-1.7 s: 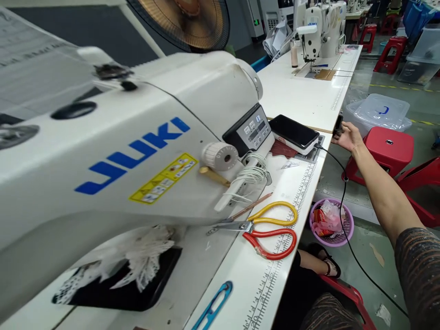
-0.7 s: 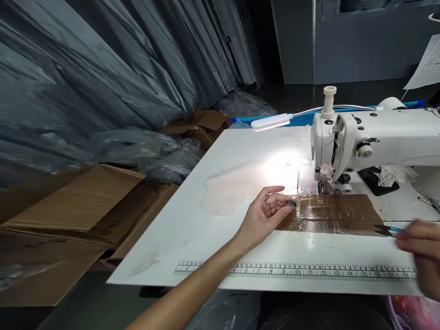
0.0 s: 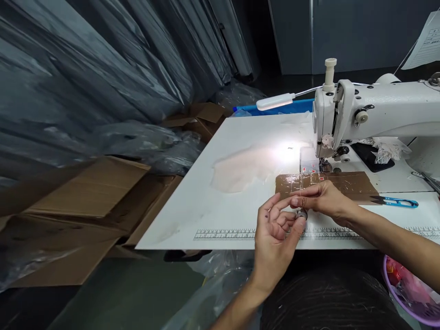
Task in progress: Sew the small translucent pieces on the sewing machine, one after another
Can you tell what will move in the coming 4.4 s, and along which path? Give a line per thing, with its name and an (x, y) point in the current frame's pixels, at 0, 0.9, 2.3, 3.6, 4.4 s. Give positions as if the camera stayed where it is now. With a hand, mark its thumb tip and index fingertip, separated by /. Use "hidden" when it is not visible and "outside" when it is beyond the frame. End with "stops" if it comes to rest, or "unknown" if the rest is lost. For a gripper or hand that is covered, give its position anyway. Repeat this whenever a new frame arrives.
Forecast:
small metal bobbin case with bobbin: (300, 214) (317, 228) (318, 236) (317, 241) (302, 255)
left hand: (304, 219)/(280, 195) (322, 236)/(307, 225) (326, 247)/(301, 232) (325, 254)/(308, 234) (318, 265)/(307, 244)
right hand: (287, 208)/(286, 198) (304, 215)/(301, 205) (302, 228)/(295, 215) (338, 197)/(318, 184) unknown

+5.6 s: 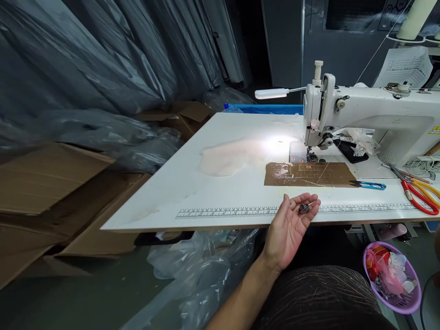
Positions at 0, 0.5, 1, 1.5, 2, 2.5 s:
small metal bobbin case with bobbin: (304, 208) (304, 218) (298, 241) (301, 254) (304, 263) (296, 239)
left hand: (288, 189)/(308, 195) (306, 221)/(308, 200) (302, 247)/(308, 232) (321, 253)/(318, 259) (316, 260)/(313, 275) (305, 238)/(306, 229)

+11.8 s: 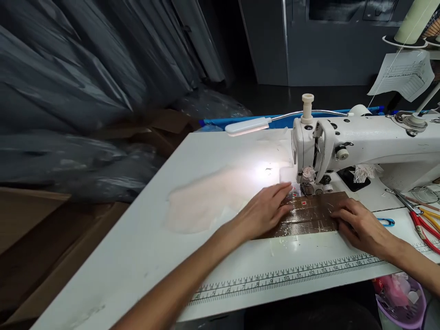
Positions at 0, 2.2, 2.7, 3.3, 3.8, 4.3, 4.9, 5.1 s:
blue thread snips: (382, 222) (382, 222) (382, 222) (382, 222) (382, 222) (382, 222) (382, 222) (368, 222)
left hand: (291, 207)/(295, 191) (282, 177)/(289, 182) (277, 196)/(279, 194) (287, 177)/(287, 184) (275, 175)/(271, 179) (302, 193)/(299, 192) (277, 165)/(274, 169) (279, 169)/(277, 171)

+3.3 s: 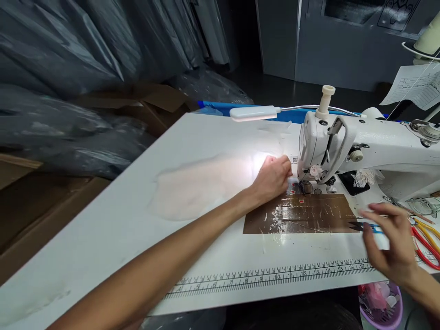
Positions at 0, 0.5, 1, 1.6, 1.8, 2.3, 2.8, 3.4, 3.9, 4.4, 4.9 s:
blue thread snips: (369, 227) (369, 227) (369, 227) (369, 227) (365, 228) (346, 217) (329, 217) (309, 218) (359, 217) (374, 227) (380, 229)
left hand: (287, 173)/(287, 180) (277, 170)/(272, 173) (301, 191)/(298, 190) (279, 159)/(276, 163) (282, 163)/(280, 165) (282, 223)/(277, 232) (291, 256)/(293, 264) (299, 287)/(296, 301) (300, 209)/(290, 200) (290, 169)/(288, 170) unknown
right hand: (368, 222)/(359, 208) (310, 239)/(298, 236) (373, 226)/(362, 219) (350, 228)/(337, 223) (355, 227)/(347, 216) (346, 220)/(333, 213) (281, 198)/(296, 214) (291, 211)/(309, 226) (353, 209)/(355, 224) (369, 226)/(370, 229) (349, 223)/(343, 218)

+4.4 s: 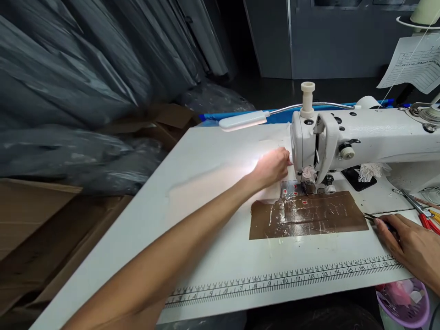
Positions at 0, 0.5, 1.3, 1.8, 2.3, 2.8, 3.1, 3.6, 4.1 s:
small translucent piece: hidden hidden hidden hidden (288, 158) (297, 202) (300, 199) (301, 190) (299, 186)
right hand: (377, 223)/(380, 225) (354, 221)/(348, 216) (319, 214)/(313, 213) (313, 205)/(301, 200) (315, 205)/(304, 198) (311, 209)/(298, 198) (314, 212)/(299, 208) (314, 208)/(298, 200) (313, 207)/(301, 198)

